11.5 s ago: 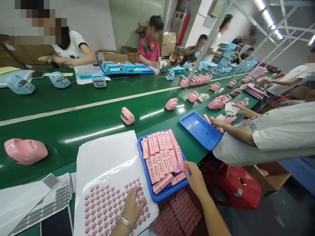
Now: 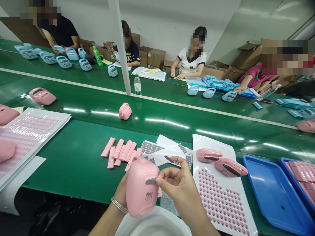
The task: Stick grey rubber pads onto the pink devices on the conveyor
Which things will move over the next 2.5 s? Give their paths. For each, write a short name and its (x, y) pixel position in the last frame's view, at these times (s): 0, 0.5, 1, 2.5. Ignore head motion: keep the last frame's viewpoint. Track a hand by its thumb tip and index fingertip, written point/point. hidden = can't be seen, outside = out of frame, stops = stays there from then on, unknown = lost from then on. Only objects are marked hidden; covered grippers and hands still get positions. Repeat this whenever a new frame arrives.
pink rounded device: (142, 187) (142, 188) hidden (145, 171)
grey rubber pad: (151, 182) (151, 181) hidden (145, 160)
grey rubber pad: (169, 159) (170, 160) (157, 186) (149, 185)
right hand: (157, 178)/(171, 160) (158, 176)/(171, 162) (161, 182)/(159, 178) (154, 179)/(159, 169)

